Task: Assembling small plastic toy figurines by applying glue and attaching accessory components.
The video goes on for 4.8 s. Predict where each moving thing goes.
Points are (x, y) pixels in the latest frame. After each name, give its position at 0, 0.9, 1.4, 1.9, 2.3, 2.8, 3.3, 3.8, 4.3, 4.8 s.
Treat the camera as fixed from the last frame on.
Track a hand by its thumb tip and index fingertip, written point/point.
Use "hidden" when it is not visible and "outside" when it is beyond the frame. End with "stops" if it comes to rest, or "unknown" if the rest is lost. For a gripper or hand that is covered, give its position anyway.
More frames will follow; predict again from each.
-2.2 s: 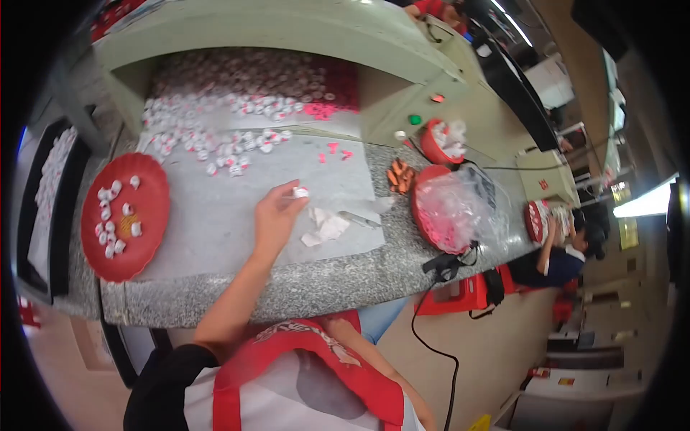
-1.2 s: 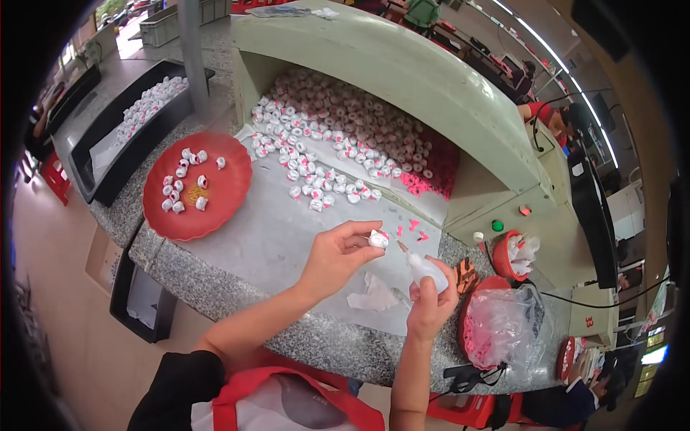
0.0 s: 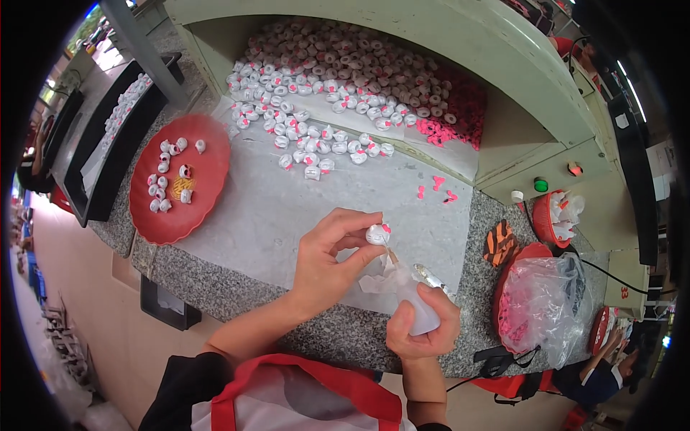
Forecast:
white toy figurine head: (377, 234) (375, 235) (376, 233) (376, 235) (376, 234) (375, 234) (368, 225) (373, 220) (385, 235) (396, 248)
translucent glue bottle: (417, 305) (412, 304) (424, 300) (427, 302) (427, 303) (424, 303) (441, 281) (433, 203) (438, 266) (435, 265)
small pink accessory piece: (420, 192) (420, 192) (420, 192) (420, 192) (420, 192) (420, 192) (420, 192) (410, 219) (396, 252) (397, 254)
right hand: (401, 303)/(423, 287) (396, 303)/(416, 286) (406, 296)/(428, 280) (406, 300)/(425, 284) (407, 299)/(428, 283) (406, 299)/(425, 284) (430, 278)/(434, 265) (426, 211)/(436, 201) (403, 258)/(408, 251) (401, 258)/(411, 253)

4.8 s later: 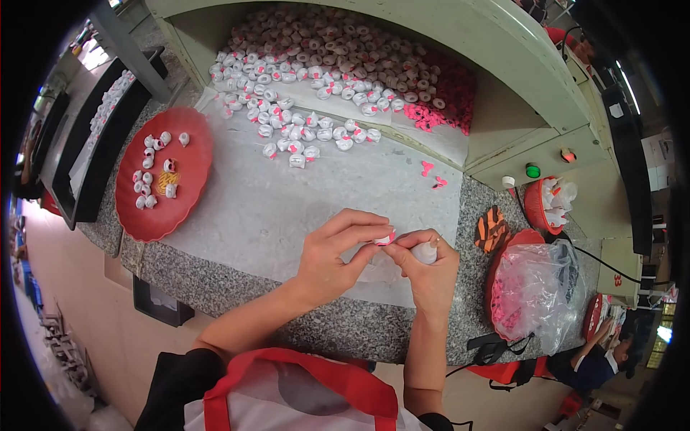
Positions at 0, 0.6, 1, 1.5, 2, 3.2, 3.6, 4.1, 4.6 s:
white toy figurine head: (384, 236) (377, 233) (377, 233) (378, 233) (385, 245) (381, 245) (380, 241) (377, 237) (368, 224)
translucent glue bottle: (425, 252) (417, 253) (412, 252) (410, 252) (425, 257) (418, 249) (417, 248) (412, 244) (408, 241)
left hand: (374, 246)/(387, 228) (370, 238)/(379, 222) (371, 237)/(379, 222) (372, 240)/(379, 221) (379, 248)/(381, 229) (378, 255)/(378, 234) (374, 247)/(373, 231) (374, 245)/(373, 231) (357, 231)/(360, 213)
right hand: (389, 245)/(399, 240) (384, 245)/(389, 235) (383, 243)/(388, 236) (382, 243)/(388, 236) (386, 254)/(396, 235) (386, 253)/(392, 237) (384, 247)/(389, 233) (383, 244)/(387, 231) (377, 232)/(380, 223)

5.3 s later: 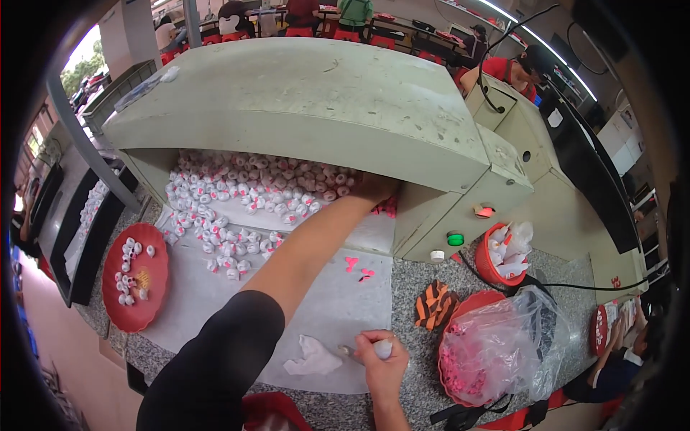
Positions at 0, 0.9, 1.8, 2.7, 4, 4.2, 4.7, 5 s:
translucent glue bottle: (382, 348) (414, 330) (351, 264) (346, 340) (293, 395) (298, 395) (305, 395) (310, 395)
bunch of pink accessory pieces: (384, 200) (322, 290) stops
white toy figurine head: hidden hidden hidden (273, 319) (266, 333) (264, 332) (269, 332) (270, 333)
left hand: (399, 165)/(399, 155) outside (296, 250)/(304, 239) (267, 331)/(274, 305) (267, 345)/(260, 322) (266, 344)/(258, 321) (267, 345)/(264, 321) (266, 346)/(265, 320)
right hand: (360, 338)/(364, 337) (398, 322)/(400, 321) (345, 272)/(347, 250) (334, 346)/(348, 321) (285, 385)/(291, 375) (288, 384)/(295, 375) (291, 383)/(300, 373) (294, 387)/(305, 374)

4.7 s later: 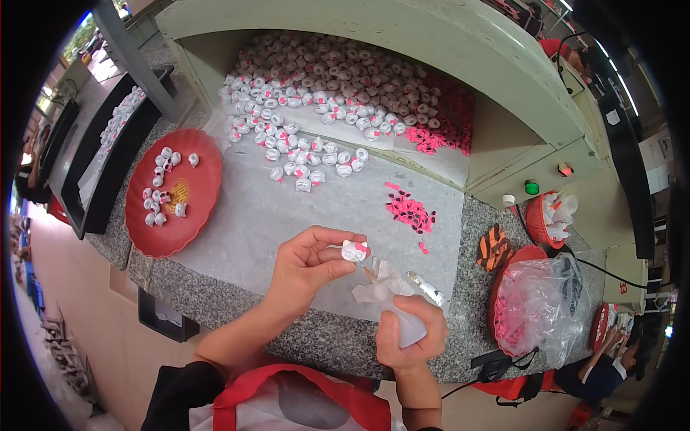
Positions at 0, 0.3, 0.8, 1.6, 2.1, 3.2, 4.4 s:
translucent glue bottle: (404, 322) (407, 322) (406, 323) (439, 261) (412, 278) (403, 279) (410, 275)
white toy figurine head: (355, 251) (355, 252) (358, 252) (362, 250) (366, 259) (367, 260) (371, 263)
small pink accessory piece: hidden hidden hidden (418, 240) (370, 267) (372, 264) hidden
left hand: (350, 266)/(349, 238) (350, 268)/(350, 237) (352, 265)/(353, 235) (356, 264)/(357, 238) (359, 270)/(366, 247) (360, 266)/(366, 248) (364, 274)/(365, 255)
right hand: (385, 310)/(405, 296) (387, 314)/(405, 298) (389, 310)/(407, 296) (414, 252)/(419, 246) (378, 269)/(385, 264) (373, 272)/(379, 261) (376, 265)/(380, 261)

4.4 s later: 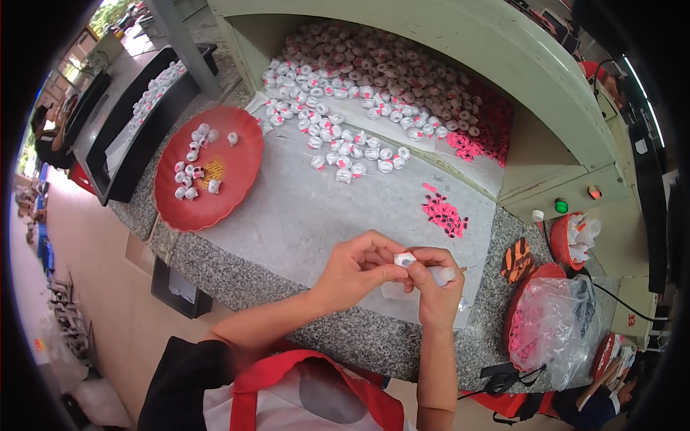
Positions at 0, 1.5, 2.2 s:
translucent glue bottle: (440, 276) (465, 282) (443, 314)
white toy figurine head: hidden (398, 228) (399, 243)
left hand: (397, 270)/(399, 251) (381, 227)/(398, 207) (394, 258)/(399, 226)
right hand: (408, 262)/(412, 259) (457, 281)/(470, 262) (427, 306)/(444, 293)

